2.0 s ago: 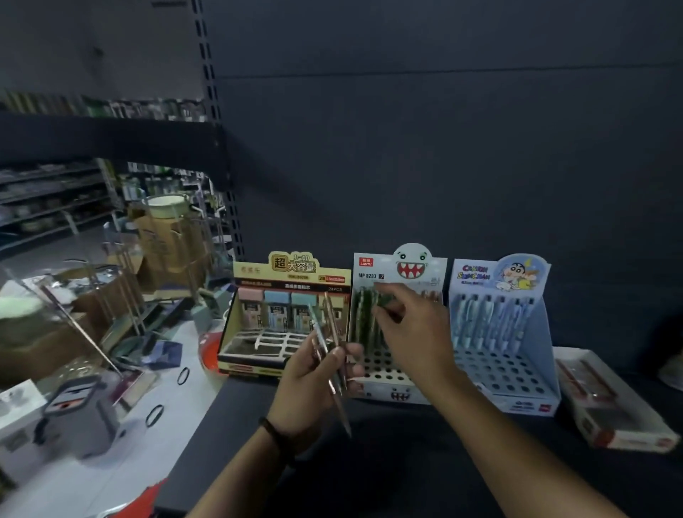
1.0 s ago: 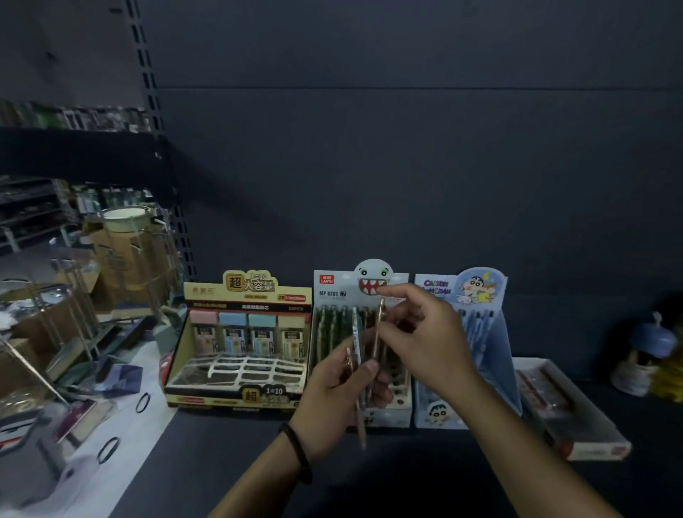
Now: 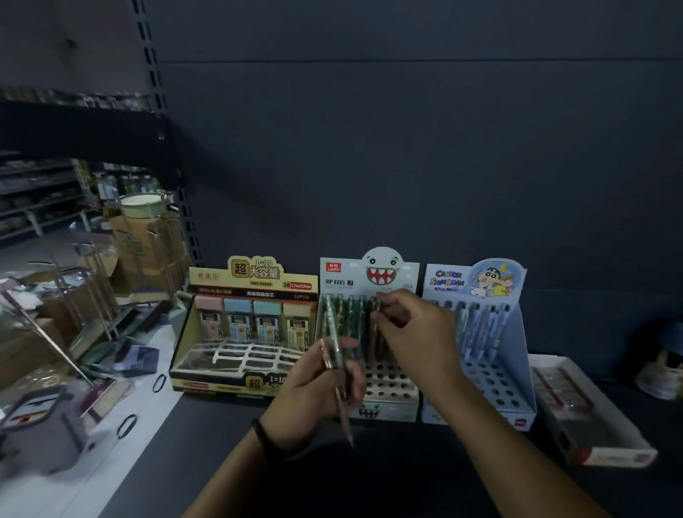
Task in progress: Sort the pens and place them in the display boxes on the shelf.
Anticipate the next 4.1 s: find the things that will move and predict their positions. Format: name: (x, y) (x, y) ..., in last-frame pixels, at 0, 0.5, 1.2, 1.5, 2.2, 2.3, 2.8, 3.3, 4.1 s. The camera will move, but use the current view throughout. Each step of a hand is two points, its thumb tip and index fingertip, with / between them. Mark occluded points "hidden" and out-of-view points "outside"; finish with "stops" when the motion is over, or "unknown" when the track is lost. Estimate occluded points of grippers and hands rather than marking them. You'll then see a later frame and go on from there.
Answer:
light blue pen: (334, 344) (353, 340) (371, 312) (357, 327) (350, 329) (358, 326) stops
pink pen: (338, 395) (345, 396) (315, 370) (309, 342) (324, 333) (329, 336) (392, 317) (407, 324) (405, 330)
left hand: (348, 373)/(357, 348) (356, 371)/(366, 357) (313, 341)/(339, 324) (310, 341)/(317, 321) (327, 354)/(326, 310) (336, 366)/(335, 317) (376, 376)/(370, 355) (381, 404)/(404, 395) (375, 409)/(401, 395)
right hand: (375, 314)/(377, 299) (357, 305)/(356, 288) (387, 281)/(386, 263) (359, 301)/(360, 289) (357, 301)/(349, 305) (356, 286)/(349, 289) (403, 284)/(410, 268) (408, 297)/(406, 287) (414, 308)/(400, 301)

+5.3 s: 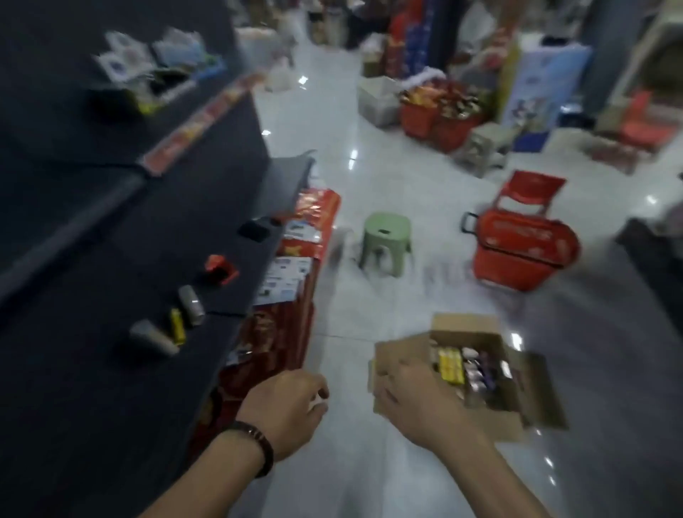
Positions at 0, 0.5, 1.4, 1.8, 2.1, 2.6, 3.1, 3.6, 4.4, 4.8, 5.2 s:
brownish pink pen: hidden hidden hidden hidden hidden (490, 361) (486, 266) (371, 271) hidden hidden hidden
green pen: hidden hidden hidden hidden hidden (487, 358) (478, 268) (358, 279) hidden hidden hidden
brown pen: hidden hidden hidden hidden hidden hidden (476, 276) (363, 298) hidden hidden hidden
green pen: hidden hidden hidden hidden hidden hidden (470, 274) (352, 296) hidden hidden hidden
pink pen: hidden hidden hidden hidden hidden (478, 355) (466, 272) (345, 296) hidden hidden hidden
left hand: (331, 398)/(331, 392) (459, 368)/(454, 372) (485, 402)/(484, 390) (482, 400)/(479, 395) (484, 407)/(480, 401) (490, 357)/(494, 362) (484, 269)/(492, 275) (366, 278)/(376, 277) outside unknown
right hand: (375, 384)/(379, 378) (525, 375)/(529, 374) (512, 389)/(512, 386) (513, 391)/(514, 388) (513, 390)/(513, 388) (506, 355)/(505, 354) (483, 256)/(489, 258) (358, 244)/(350, 228) unknown

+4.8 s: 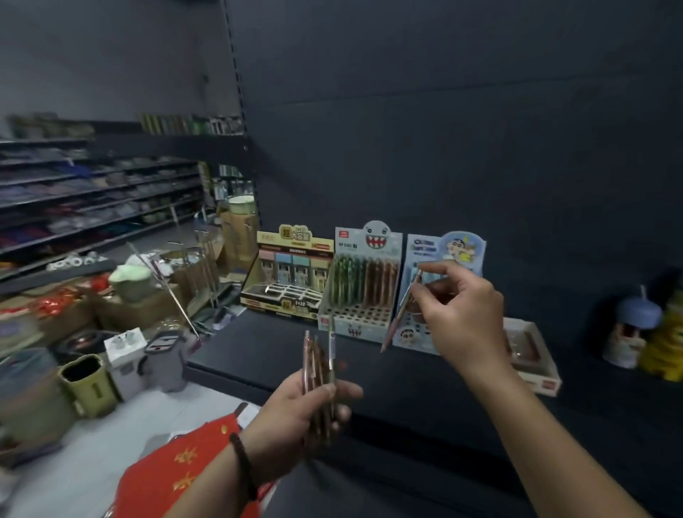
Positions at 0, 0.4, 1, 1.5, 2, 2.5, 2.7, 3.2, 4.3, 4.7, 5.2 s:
brownish pink pen: (400, 312) (376, 274) (362, 274) (362, 276) hidden hidden hidden hidden hidden hidden hidden
green pen: (331, 368) (329, 307) (336, 293) (336, 291) (328, 275) (338, 260) (333, 269) (326, 275) hidden hidden hidden
brown pen: (319, 385) (320, 314) (327, 305) (325, 295) (321, 289) (308, 282) (302, 278) (311, 272) (343, 271) (371, 263) (359, 279)
green pen: (313, 382) (314, 310) (322, 300) (318, 294) (312, 289) (302, 283) (292, 283) (300, 279) (329, 275) (338, 283) (332, 280)
pink pen: (307, 379) (309, 313) (317, 301) (311, 298) (306, 292) (298, 291) (288, 285) (289, 286) (312, 287) (322, 297) (317, 296)
left hand: (334, 390)/(341, 375) (330, 320)/(340, 312) (335, 312)/(345, 295) (332, 310)/(338, 306) (331, 302)/(331, 303) (311, 287)/(323, 282) (305, 295)/(317, 278) (310, 289)/(313, 284) (335, 292)/(339, 288) (334, 298)/(349, 290) (333, 299)/(333, 297)
right hand: (415, 284)/(416, 268) (382, 256)/(385, 246) (370, 259)/(369, 253) (368, 269)/(368, 263) (324, 257)/(334, 245) (349, 245)/(349, 228) (342, 255)/(342, 237) (329, 263)/(329, 249) (344, 254)/(349, 241) (381, 246)/(387, 231) (362, 266)/(366, 253)

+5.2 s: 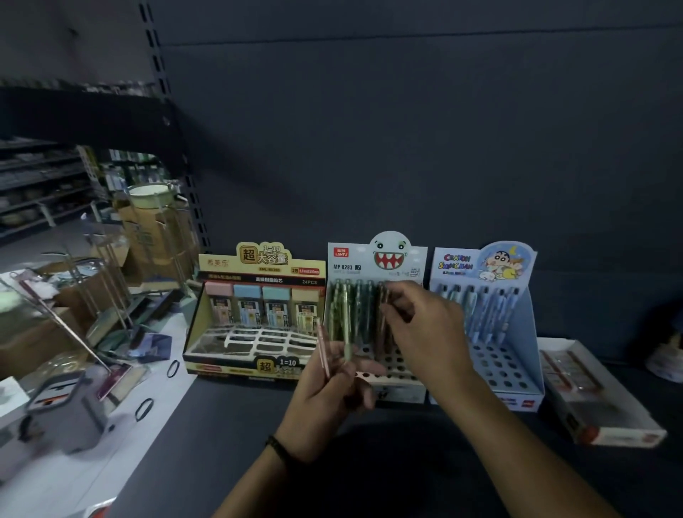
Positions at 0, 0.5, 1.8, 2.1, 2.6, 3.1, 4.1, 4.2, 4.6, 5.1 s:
pink pen: (324, 358) (324, 355) (298, 332) (321, 331) (387, 330) (414, 311) (419, 324) (419, 324) hidden hidden
left hand: (353, 360)/(348, 355) (351, 357)/(359, 346) (305, 354)/(317, 340) (320, 356)/(331, 339) (378, 362)/(390, 345) (414, 407)/(427, 392) (474, 469)/(491, 472) outside unknown
right hand: (384, 302)/(386, 280) (377, 286)/(370, 269) (342, 313)/(336, 306) (351, 305)/(345, 282) (389, 308)/(386, 275) (418, 285)/(423, 265) (564, 449)/(559, 439) outside unknown

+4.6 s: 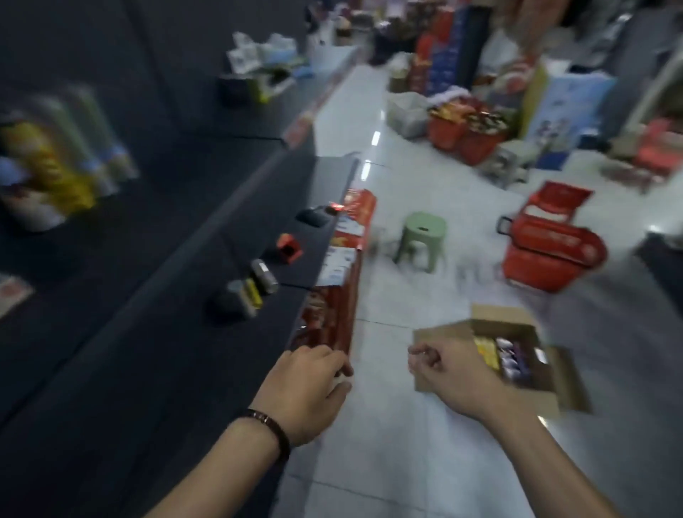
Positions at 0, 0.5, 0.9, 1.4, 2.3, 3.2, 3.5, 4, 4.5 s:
bunch of pens: hidden hidden hidden hidden hidden (541, 323) (549, 268) (524, 208) (386, 376)
pink pen: hidden hidden hidden hidden hidden (548, 324) (560, 266) (534, 202) (395, 327)
left hand: (352, 377)/(352, 368) (549, 368)/(539, 368) (558, 345)/(554, 347) (536, 369)/(533, 372) (523, 392)/(521, 388) (548, 321)/(549, 322) (558, 264)/(561, 270) (534, 200)/(529, 200) (390, 351)/(379, 326)
right hand: (412, 362)/(410, 363) (626, 391)/(625, 390) (614, 354)/(615, 358) (567, 368)/(567, 368) (549, 376)/(554, 375) (558, 315)/(555, 314) (559, 254)/(556, 253) (523, 183)/(516, 166) (376, 292)/(353, 266)

